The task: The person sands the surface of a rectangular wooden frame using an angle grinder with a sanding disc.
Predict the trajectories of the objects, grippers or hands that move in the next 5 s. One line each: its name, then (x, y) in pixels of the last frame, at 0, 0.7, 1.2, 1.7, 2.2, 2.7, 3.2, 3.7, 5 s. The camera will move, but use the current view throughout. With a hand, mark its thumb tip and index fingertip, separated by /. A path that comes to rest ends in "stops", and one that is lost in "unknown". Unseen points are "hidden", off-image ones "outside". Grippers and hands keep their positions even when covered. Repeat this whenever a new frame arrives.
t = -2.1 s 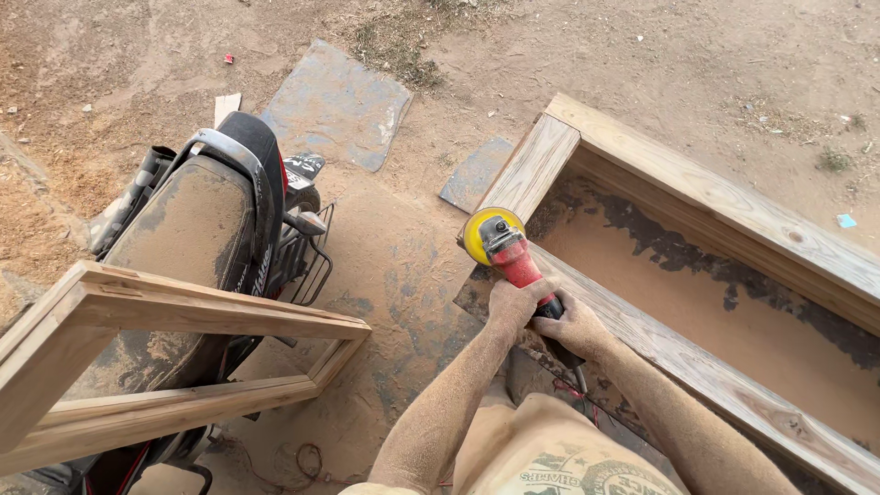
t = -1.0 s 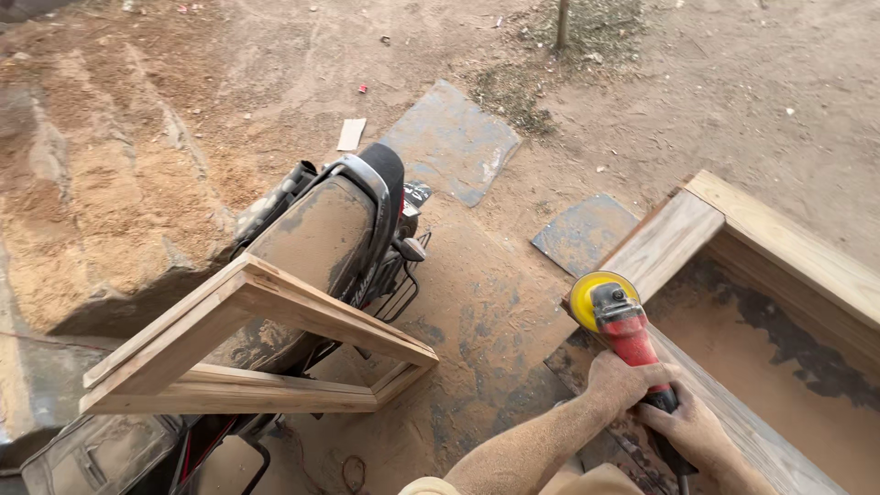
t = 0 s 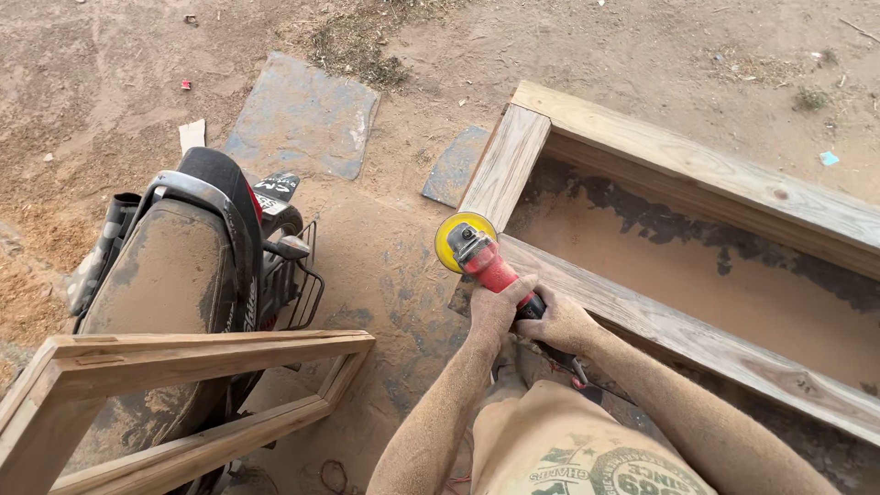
red angle grinder with yellow sanding disc: (494, 272) (638, 318) (751, 386) (856, 467) (688, 380) (574, 316) (492, 288) (582, 319) (540, 244)
left hand: (529, 279)/(517, 281) (686, 341)/(660, 339) (811, 431)/(779, 422) outside (742, 429)/(699, 415) (605, 349)/(572, 342) (517, 312)/(499, 314) (610, 352)/(589, 353) (577, 261)/(560, 268)
right hand: (519, 328)/(526, 296) (643, 386)/(660, 358) (735, 456)/(754, 435) outside (651, 426)/(662, 414) (555, 367)/(560, 351) (482, 337)/(485, 319) (567, 380)/(579, 359) (544, 302)/(557, 279)

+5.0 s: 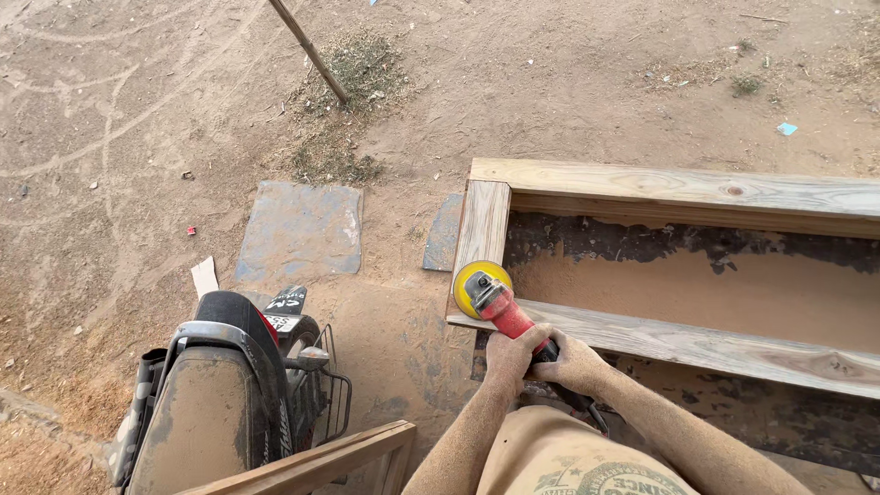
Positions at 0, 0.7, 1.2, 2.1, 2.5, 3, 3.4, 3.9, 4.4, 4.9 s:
red angle grinder with yellow sanding disc: (509, 318) (499, 199) (541, 203) (519, 181) (578, 181) (669, 199) (782, 213) outside outside outside
left hand: (545, 329)/(534, 335) (528, 204)/(521, 217) (571, 212)/(559, 225) (547, 190)/(536, 199) (608, 195)/(594, 205) (701, 221)/(681, 227) (819, 241)/(789, 246) outside outside outside
right hand: (529, 375)/(537, 344) (500, 247)/(518, 231) (538, 253)/(560, 241) (515, 225)/(537, 213) (564, 226)/(584, 216) (650, 247)/(670, 237) (758, 262)/(771, 254) outside outside outside

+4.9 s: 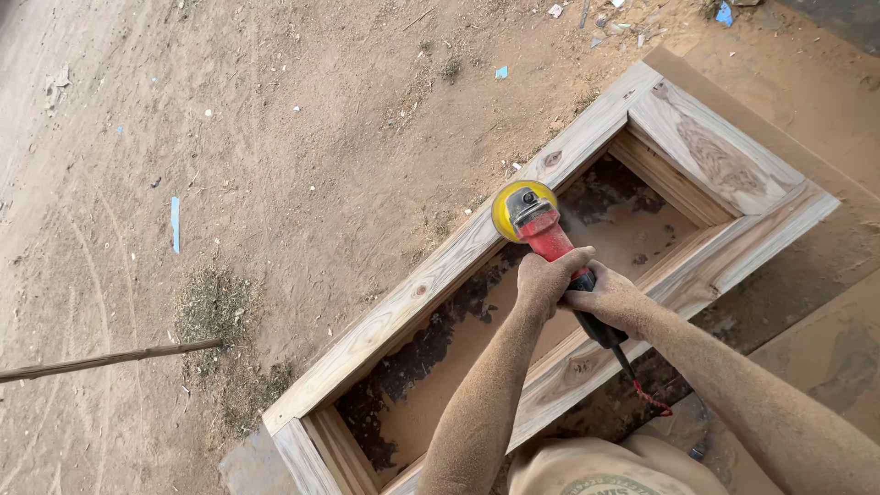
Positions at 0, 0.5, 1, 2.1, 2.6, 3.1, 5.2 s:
red angle grinder with yellow sanding disc: (550, 243) (390, 324) (331, 398) (275, 474) (312, 439) (377, 370) (425, 305)
left hand: (589, 252)/(572, 266) (419, 325)/(420, 334) (355, 398)/(361, 404) (302, 465)/(312, 463) (332, 434)/(338, 432) (398, 378)/(401, 372) (481, 326)/(477, 335)
right hand: (557, 303)/(572, 281) (399, 381)/(420, 350) (338, 456)/(359, 422) outside/(303, 488) (338, 488)/(353, 446) (405, 414)/(423, 386) unknown

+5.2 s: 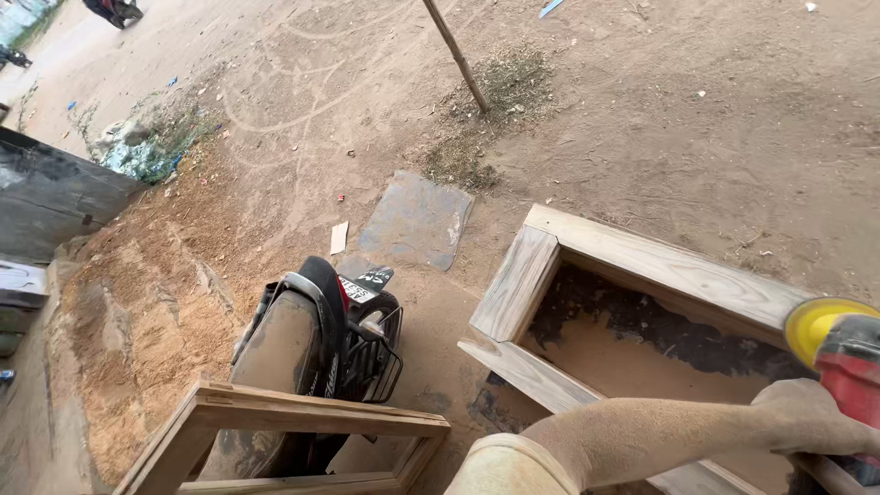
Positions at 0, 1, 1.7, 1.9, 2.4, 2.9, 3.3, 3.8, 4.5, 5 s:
red angle grinder with yellow sanding disc: (855, 385) (533, 286) (501, 387) (561, 342) (586, 302) (528, 365) (556, 355) (578, 315) (528, 395) (615, 289)
left hand: outside/(836, 459) (559, 293)/(554, 306) (530, 385)/(528, 390) (587, 349)/(579, 354) (619, 311)/(609, 323) (557, 371)/(551, 379) (583, 362)/(575, 367) (608, 326)/(597, 340) (557, 397)/(548, 398) (638, 305)/(626, 318)

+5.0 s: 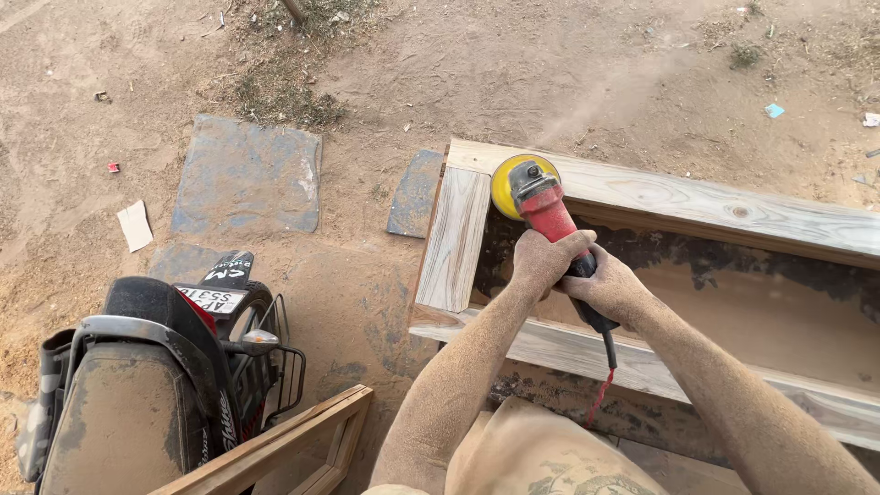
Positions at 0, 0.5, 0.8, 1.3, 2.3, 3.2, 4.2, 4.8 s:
red angle grinder with yellow sanding disc: (551, 221) (542, 210) (526, 193) (786, 245) outside outside (859, 274) (616, 215)
left hand: (588, 236)/(568, 251) (581, 226)/(556, 239) (563, 206)/(546, 216) (825, 278)/(777, 279) outside outside outside/(852, 303) (645, 238)/(615, 244)
right hand: (551, 285)/(570, 263) (543, 269)/(557, 252) (527, 254)/(546, 230) (756, 306)/(768, 290) outside outside (848, 329)/(822, 313) (605, 268)/(601, 264)

